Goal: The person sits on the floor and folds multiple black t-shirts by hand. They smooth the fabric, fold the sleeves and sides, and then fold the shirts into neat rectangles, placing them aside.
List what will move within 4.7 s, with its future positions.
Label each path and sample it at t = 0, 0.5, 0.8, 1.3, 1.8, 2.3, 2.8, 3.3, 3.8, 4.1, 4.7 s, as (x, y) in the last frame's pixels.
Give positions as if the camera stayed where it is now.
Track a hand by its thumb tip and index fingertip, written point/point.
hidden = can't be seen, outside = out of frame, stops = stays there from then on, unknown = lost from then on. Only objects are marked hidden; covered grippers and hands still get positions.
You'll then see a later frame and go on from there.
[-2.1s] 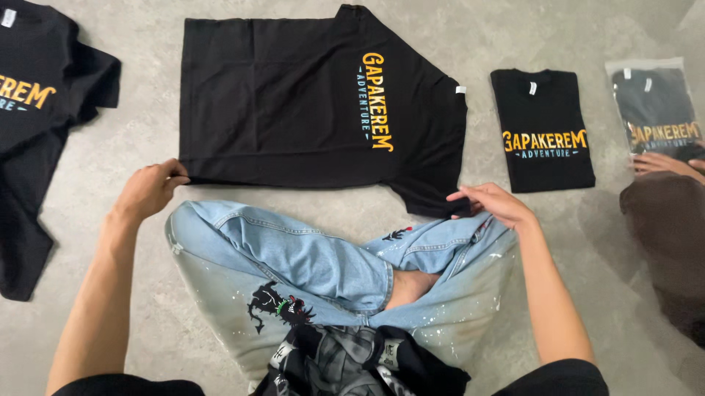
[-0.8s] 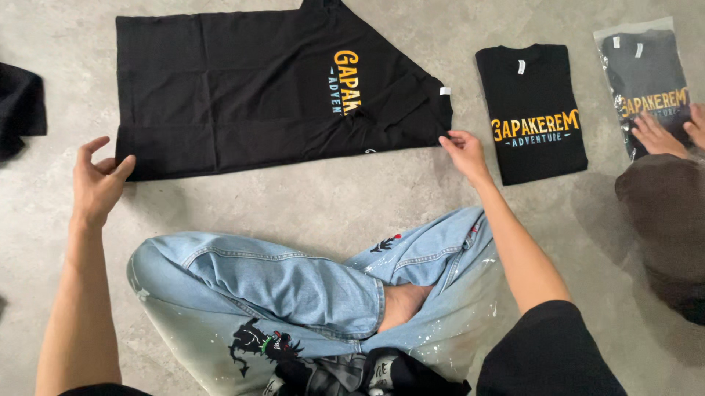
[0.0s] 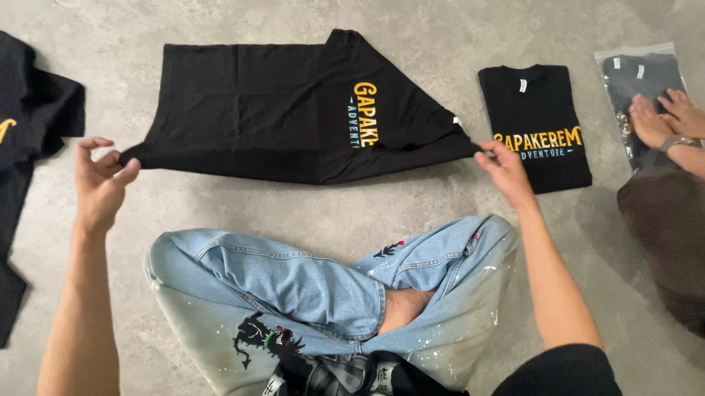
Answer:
black printed t-shirt: (297, 113) (293, 139) (317, 72) (323, 79) (324, 105) (323, 111) (321, 118) (317, 89) (310, 98) (315, 104) (318, 125)
left hand: (136, 163)/(109, 147) (42, 22)/(58, 19) (170, 65)/(140, 51) (226, 126)/(228, 133) (200, 170)/(163, 150) (195, 196)/(203, 174) (186, 191)/(191, 187) (190, 132)/(179, 116) (176, 155)/(154, 142) (177, 163)/(160, 153) (180, 181)/(160, 173)
right hand: (476, 157)/(475, 148) (538, 52)/(541, 39) (475, 68)/(508, 55) (425, 186)/(435, 182) (459, 194)/(457, 183) (451, 206)/(450, 205) (464, 182)/(458, 186) (460, 139)/(466, 133) (455, 154)/(465, 144) (459, 158)/(466, 152) (459, 188)/(466, 185)

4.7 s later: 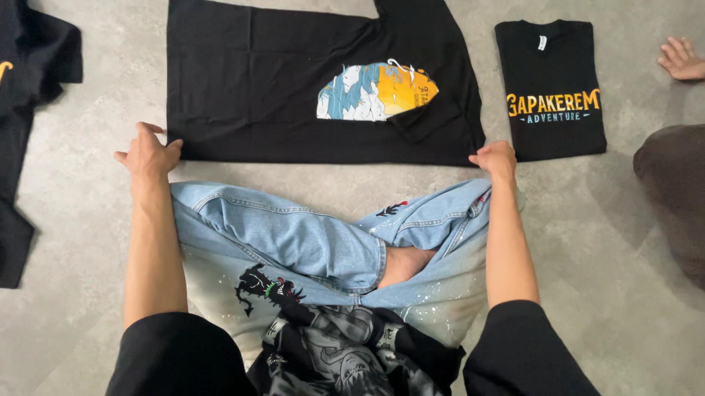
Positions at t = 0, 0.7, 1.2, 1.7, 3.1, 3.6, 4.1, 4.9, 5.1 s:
black printed t-shirt: (323, 88) (320, 94) (322, 95) (325, 97) (320, 94) (318, 97) (314, 106) (323, 113) (328, 119)
left hand: (179, 144)/(158, 135) (189, 133)/(171, 121) (190, 122)/(179, 121) (192, 124)/(181, 116) (194, 130)/(187, 125) (201, 95)/(187, 78) (193, 24)/(186, 14) (191, 107)/(195, 97) (195, 109)/(200, 102)
right hand: (469, 159)/(476, 156) (422, 135)/(422, 133) (477, 111)/(478, 100) (476, 127)/(480, 124) (427, 73)/(433, 69) (454, 42)/(462, 38) outside (450, 149)/(433, 142) (440, 164)/(435, 160)

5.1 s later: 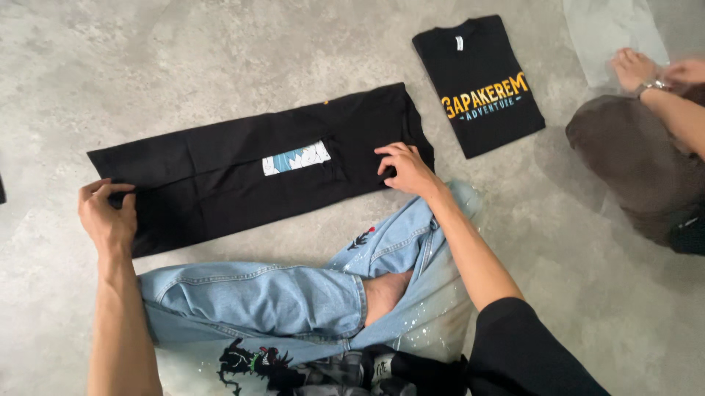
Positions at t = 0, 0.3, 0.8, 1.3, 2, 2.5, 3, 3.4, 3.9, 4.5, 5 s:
black printed t-shirt: (267, 167) (265, 165) (256, 162) (258, 164) (274, 158) (272, 160) (269, 166) (265, 164) (257, 162) (250, 163) (242, 169)
left hand: (128, 195)/(130, 186) (114, 191)/(117, 182) (98, 166)/(77, 163) (132, 173)/(97, 156) (206, 174)/(184, 146) (335, 185)/(336, 171) (350, 166)/(348, 139) (313, 203)/(309, 162) (142, 200)/(83, 170) (126, 221)/(105, 217) (139, 241)/(109, 226)
right hand: (388, 180)/(382, 178) (389, 176)/(392, 175) (397, 88)/(402, 78) (365, 103)/(377, 80) (383, 195)/(395, 164) (388, 183)/(387, 179) (380, 140)/(384, 122) (350, 176)/(360, 142) (268, 165)/(266, 133) (257, 218)/(236, 200) (90, 188)/(65, 159)

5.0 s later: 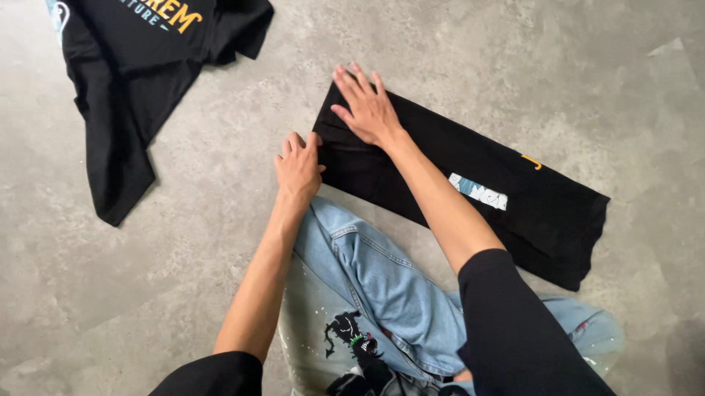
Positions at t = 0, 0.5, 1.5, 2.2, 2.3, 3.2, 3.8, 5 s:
black printed t-shirt: (454, 181) (448, 178) (528, 200) (528, 211) (523, 210) (518, 212) (517, 209) (526, 210)
left hand: (324, 171)/(317, 144) (325, 163)/(301, 151) (572, 257)/(577, 246) (560, 275)/(577, 266) (548, 276)/(568, 267) (493, 165)/(491, 135) (489, 151)/(497, 142) (495, 213)/(503, 180)
right hand: (332, 107)/(334, 72) (338, 78)/(349, 67) (610, 164)/(622, 163) (594, 215)/(640, 196) (591, 221)/(638, 202) (562, 206)/(589, 191) (584, 205)/(599, 197) (593, 212)/(615, 202)

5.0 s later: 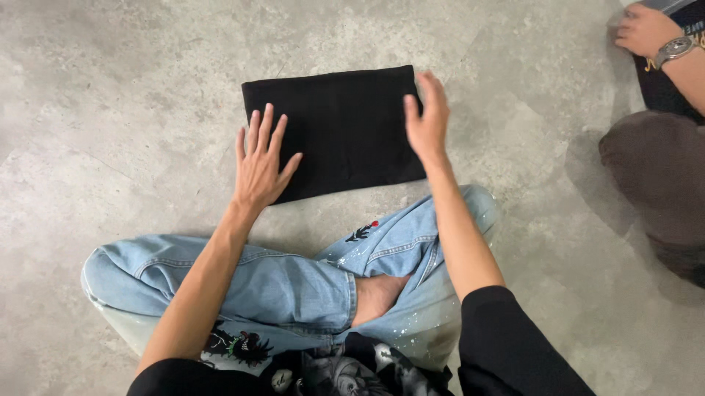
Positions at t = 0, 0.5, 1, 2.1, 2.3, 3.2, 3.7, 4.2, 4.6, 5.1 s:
black printed t-shirt: (336, 132) (335, 137) (296, 95) (266, 131) (274, 146) (304, 145) (301, 144) (288, 146) (290, 148) (289, 154)
left hand: (300, 154)/(286, 118) (252, 113)/(230, 103) (190, 62)/(168, 36) (295, 228)/(299, 222) (281, 187)/(280, 178) (216, 76)/(220, 85) (222, 64)/(211, 65) (226, 78)/(197, 62) (260, 104)/(230, 68) (251, 162)/(218, 134)
right hand: (407, 95)/(417, 75) (398, 94)/(424, 73) (375, 59)/(382, 25) (371, 116)/(396, 90) (357, 137)/(367, 130) (336, 57)/(344, 63) (333, 50)/(338, 54) (302, 92)/(315, 61) (297, 98)/(318, 61) (323, 142)/(339, 111)

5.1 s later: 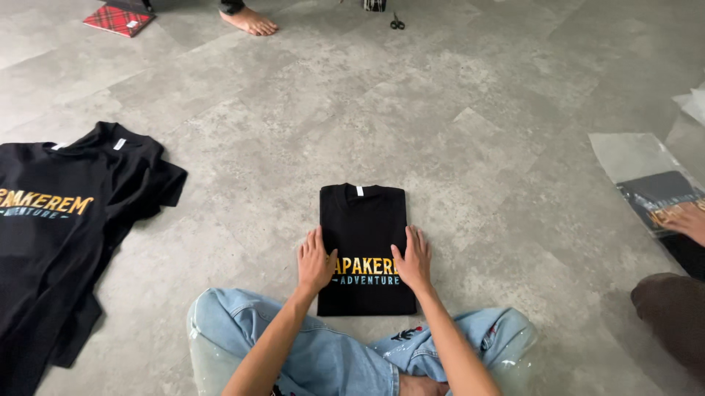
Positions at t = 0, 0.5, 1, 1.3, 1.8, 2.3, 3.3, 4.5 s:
black printed t-shirt: (365, 250) (366, 259) (366, 262) (366, 259) (366, 260) (366, 259) (379, 249) (549, 226)
left hand: (336, 250)/(321, 226) (336, 268)/(325, 268) (331, 268)/(324, 270) (328, 260)/(323, 263) (327, 264)/(323, 265) (329, 265)/(323, 266) (346, 253)/(339, 254) (528, 268)/(529, 240)
right hand: (391, 245)/(406, 227) (392, 270)/(406, 265) (397, 273)/(409, 268) (399, 270)/(412, 265) (400, 273)/(415, 260) (408, 258)/(416, 259) (408, 260)/(416, 260) (543, 243)/(552, 232)

